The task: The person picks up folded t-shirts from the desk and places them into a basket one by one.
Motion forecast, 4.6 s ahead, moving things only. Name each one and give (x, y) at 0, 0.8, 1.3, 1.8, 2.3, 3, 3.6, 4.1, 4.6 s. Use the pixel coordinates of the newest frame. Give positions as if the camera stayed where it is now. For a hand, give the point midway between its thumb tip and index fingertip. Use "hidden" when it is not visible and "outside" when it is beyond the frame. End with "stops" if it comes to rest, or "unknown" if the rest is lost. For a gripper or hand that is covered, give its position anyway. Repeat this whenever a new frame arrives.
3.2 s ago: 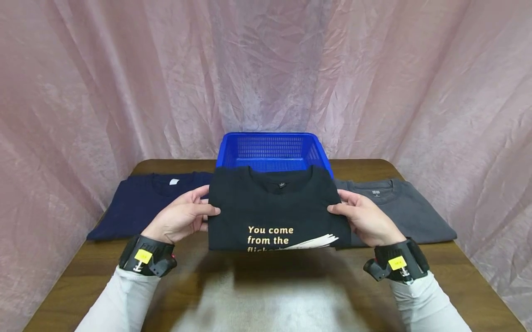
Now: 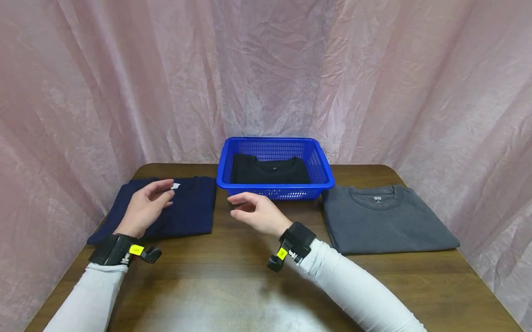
navy blue t-shirt: (161, 209) (162, 208) (165, 213) (167, 223) (169, 237) (169, 252) (167, 251) (168, 249) (170, 235)
left hand: (172, 185) (129, 207) (130, 213) (132, 223) (133, 236) (125, 241) (125, 236) (124, 237) unknown
right hand: (227, 207) (201, 225) (205, 233) (208, 245) (213, 264) (218, 263) (208, 245) (219, 234) (226, 222)

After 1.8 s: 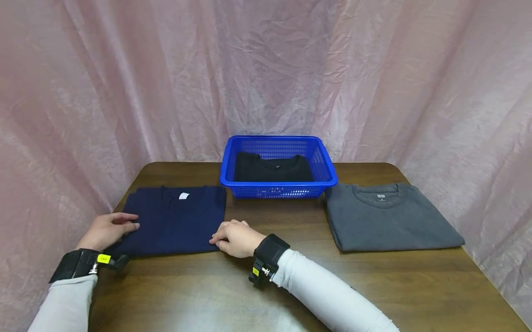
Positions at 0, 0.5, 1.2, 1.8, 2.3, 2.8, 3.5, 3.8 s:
navy blue t-shirt: (171, 220) (173, 234) (173, 249) (172, 248) (172, 246) (174, 232) (235, 202) (263, 189)
left hand: (137, 221) (138, 233) (130, 238) (131, 233) (129, 234) unknown
right hand: (212, 243) (216, 261) (222, 260) (212, 242) (223, 231) (229, 220) (283, 190) (304, 179)

